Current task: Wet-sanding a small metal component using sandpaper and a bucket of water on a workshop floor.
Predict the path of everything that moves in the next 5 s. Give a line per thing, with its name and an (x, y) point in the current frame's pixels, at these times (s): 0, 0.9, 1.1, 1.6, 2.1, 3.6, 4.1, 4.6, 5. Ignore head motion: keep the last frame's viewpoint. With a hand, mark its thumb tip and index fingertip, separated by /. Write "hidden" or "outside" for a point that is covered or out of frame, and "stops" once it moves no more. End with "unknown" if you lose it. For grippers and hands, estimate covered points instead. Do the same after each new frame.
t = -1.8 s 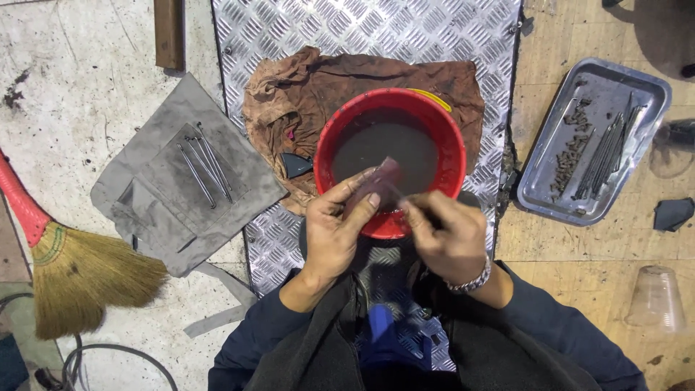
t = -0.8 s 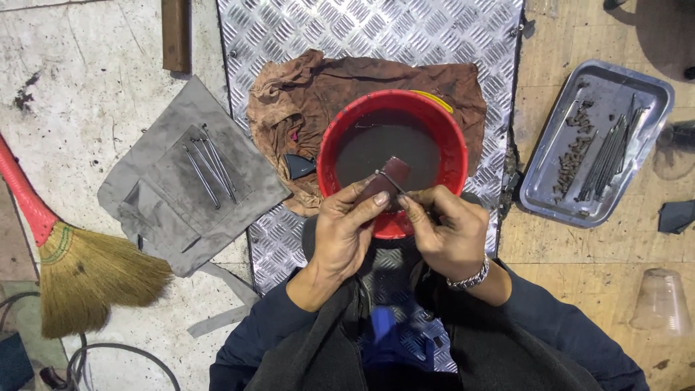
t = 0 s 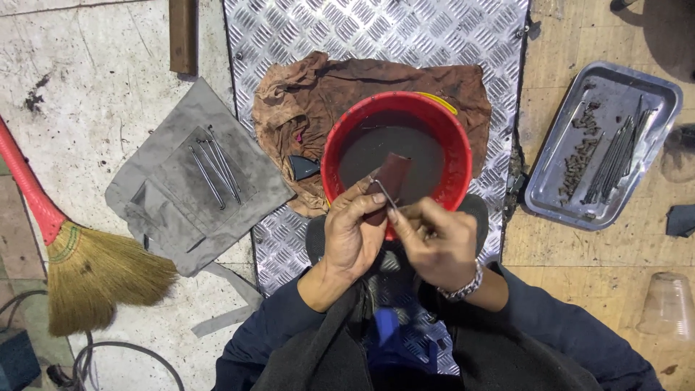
thin metal spoke: (396, 212) (397, 209) (401, 215) (403, 216) hidden (409, 205) (419, 197) (415, 201) (419, 187)
folded maroon and black sandpaper: (389, 180) (384, 183) (368, 181) (366, 183) (381, 180) (376, 180) (374, 179) (374, 181) (374, 166)
left hand: (387, 197)/(385, 179) (381, 197)/(380, 174) (368, 189)/(367, 163) (367, 203)/(364, 172) (387, 200)/(382, 170) (377, 201)/(367, 172) (373, 202)/(364, 171) (374, 200)/(369, 172) (375, 186)/(369, 162)
right hand: (393, 210)/(401, 221) (397, 208)/(402, 218) (402, 210)/(400, 232) (398, 211)/(396, 224) (407, 200)/(407, 210) (412, 200)/(418, 213) (420, 196)/(421, 211) (414, 201)/(416, 213) (424, 195)/(414, 190)

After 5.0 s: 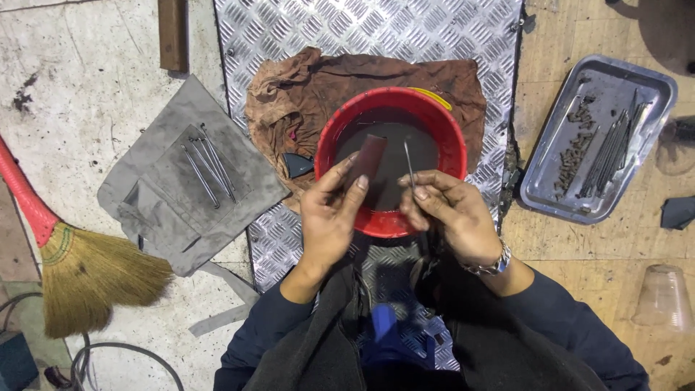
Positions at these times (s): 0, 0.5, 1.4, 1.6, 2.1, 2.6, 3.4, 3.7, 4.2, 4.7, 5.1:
thin metal spoke: (413, 182) (431, 179) (383, 201) (418, 180) (387, 144) (383, 148) (366, 191) (362, 161) (361, 183) (361, 189) (371, 192)
folded maroon and black sandpaper: (367, 162) (357, 175) (333, 166) (292, 154) (382, 174) (402, 179) (366, 161) (384, 178) (346, 140) (361, 171) (352, 161)
left hand: (368, 183)/(361, 158) (353, 185)/(345, 172) (338, 175)/(322, 164) (296, 162)/(279, 152) (339, 168)/(365, 166) (361, 178)/(395, 163) (359, 161)/(361, 161) (376, 173)/(367, 179) (329, 137)/(324, 150) (354, 164)/(342, 175) (380, 152)/(372, 160)
right hand: (418, 190)/(408, 185) (430, 181)/(436, 173) (416, 204)/(408, 207) (429, 195)/(419, 194) (408, 191)/(399, 199) (398, 199)/(391, 220) (383, 217)/(383, 240) (389, 207)/(390, 236) (391, 209)/(396, 245) (384, 217)/(370, 196) (404, 198)/(392, 201)

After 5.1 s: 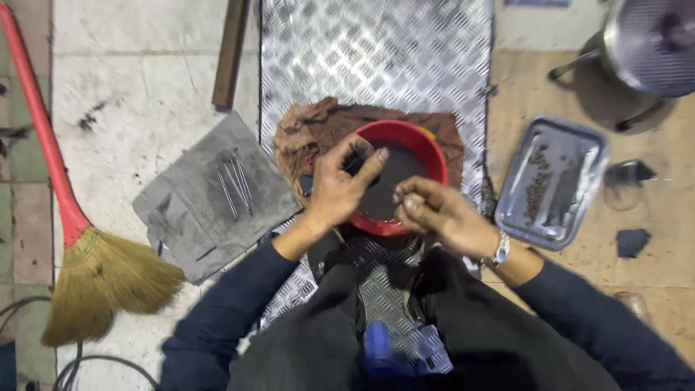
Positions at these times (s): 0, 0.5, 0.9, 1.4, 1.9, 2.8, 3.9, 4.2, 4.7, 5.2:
thin metal spoke: (376, 191) (387, 195) (395, 198) (404, 229) (391, 236) (387, 235) (389, 238) (389, 236) (388, 237) (397, 236)
folded maroon and black sandpaper: (359, 161) (372, 189) (365, 201) (396, 235) (392, 248) (390, 251) (392, 250) (394, 250) (396, 255) (382, 243)
left hand: (387, 154)/(378, 161) (382, 181)/(383, 188) (373, 188)/(376, 201) (399, 235)/(398, 231) (392, 244)/(394, 245) (394, 246)/(393, 255) (402, 247)/(397, 256) (397, 251)/(393, 259) (404, 257)/(395, 264) (392, 244)/(388, 255)
right hand: (407, 198)/(395, 202) (423, 204)/(412, 184) (437, 208)/(432, 207) (425, 233)/(420, 237) (429, 251)/(422, 271) (426, 253)/(435, 282) (432, 256)/(445, 279) (435, 254)/(446, 275) (435, 256)/(445, 278) (426, 261)/(427, 256)

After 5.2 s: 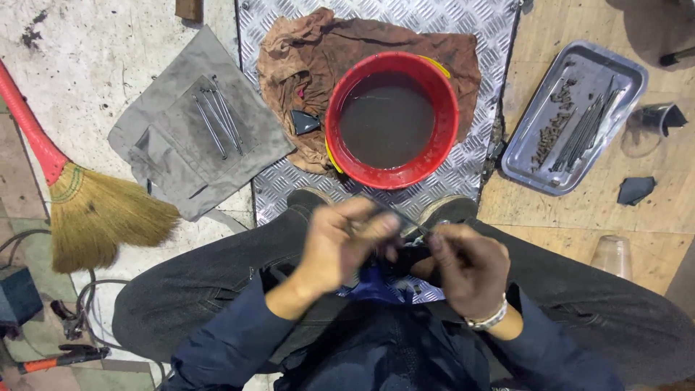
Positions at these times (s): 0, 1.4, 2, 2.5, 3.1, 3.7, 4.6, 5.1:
thin metal spoke: (400, 215) (393, 222) (399, 224) (398, 214) (397, 211) (414, 173) (393, 119) hidden
folded maroon and black sandpaper: (386, 223) (393, 236) (378, 226) (376, 217) (367, 213) (286, 169) (284, 76) (337, 50)
left hand: (395, 224)/(391, 235) (400, 242)/(390, 245) (385, 229)/(379, 235) (396, 219)/(394, 226) (377, 210)/(378, 212) (285, 150)/(296, 161) (301, 72)/(292, 61) (303, 125)/(300, 103)
right hand: (428, 242)/(430, 237) (433, 245)/(426, 255) (443, 235)/(449, 261) (437, 238)/(431, 237) (443, 226)/(430, 211) (450, 201)/(430, 202) (394, 127)/(395, 127) (395, 126)/(403, 128)

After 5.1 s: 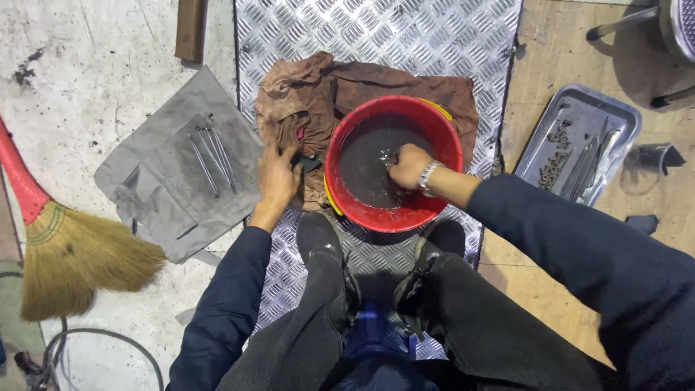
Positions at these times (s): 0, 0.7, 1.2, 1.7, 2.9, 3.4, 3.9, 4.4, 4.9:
thin metal spoke: hidden hidden (403, 145) (374, 152) (366, 151) (375, 157) (382, 152) (376, 156) (403, 144)
dark gray sandpaper piece: (306, 164) (349, 164) (398, 165) (405, 155) (386, 163) (366, 142) (390, 163) (358, 136) (401, 164)
left hand: (299, 168)/(297, 148) (369, 171)/(372, 170) (374, 162)/(373, 152) (384, 175)/(382, 155) (378, 171)/(377, 167) (371, 147)/(371, 145) (389, 168)/(387, 169) (362, 142)/(361, 142) (401, 171)/(397, 166)
right hand: (390, 171)/(397, 171) (410, 184)/(419, 169) (430, 187)/(421, 173) (414, 193)/(404, 190) (392, 193)/(386, 203) (397, 197)/(389, 208) (404, 197)/(395, 211) (401, 200)/(393, 211) (399, 203)/(403, 201)

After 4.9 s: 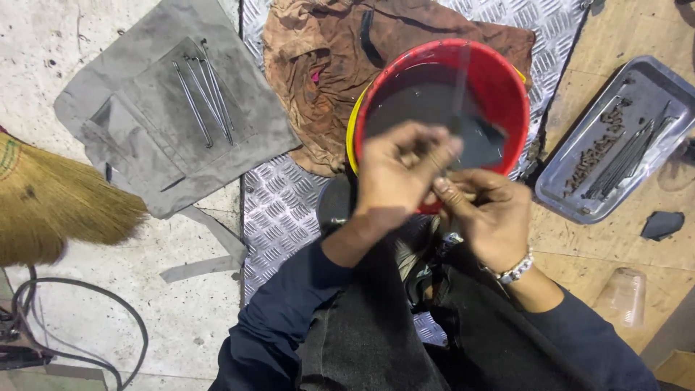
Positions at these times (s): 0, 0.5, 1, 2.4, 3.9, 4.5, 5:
thin metal spoke: (457, 109) (423, 121) (416, 133) (407, 135) (421, 125) (432, 112) (416, 130)
dark gray sandpaper piece: (476, 141) (448, 111) (423, 77) (427, 117) (440, 99) (463, 138) (425, 81)
left hand: (455, 146)/(447, 137) (431, 117)/(423, 117) (399, 89)/(397, 93) (396, 113)/(400, 115) (409, 95)/(414, 102) (437, 134)/(438, 133) (399, 95)/(400, 87)
right hand: (440, 183)/(442, 181) (431, 187)/(431, 192) (431, 187)/(434, 194) (430, 188)/(421, 206) (433, 183)/(432, 190) (440, 173)/(430, 192) (430, 188)/(423, 200)

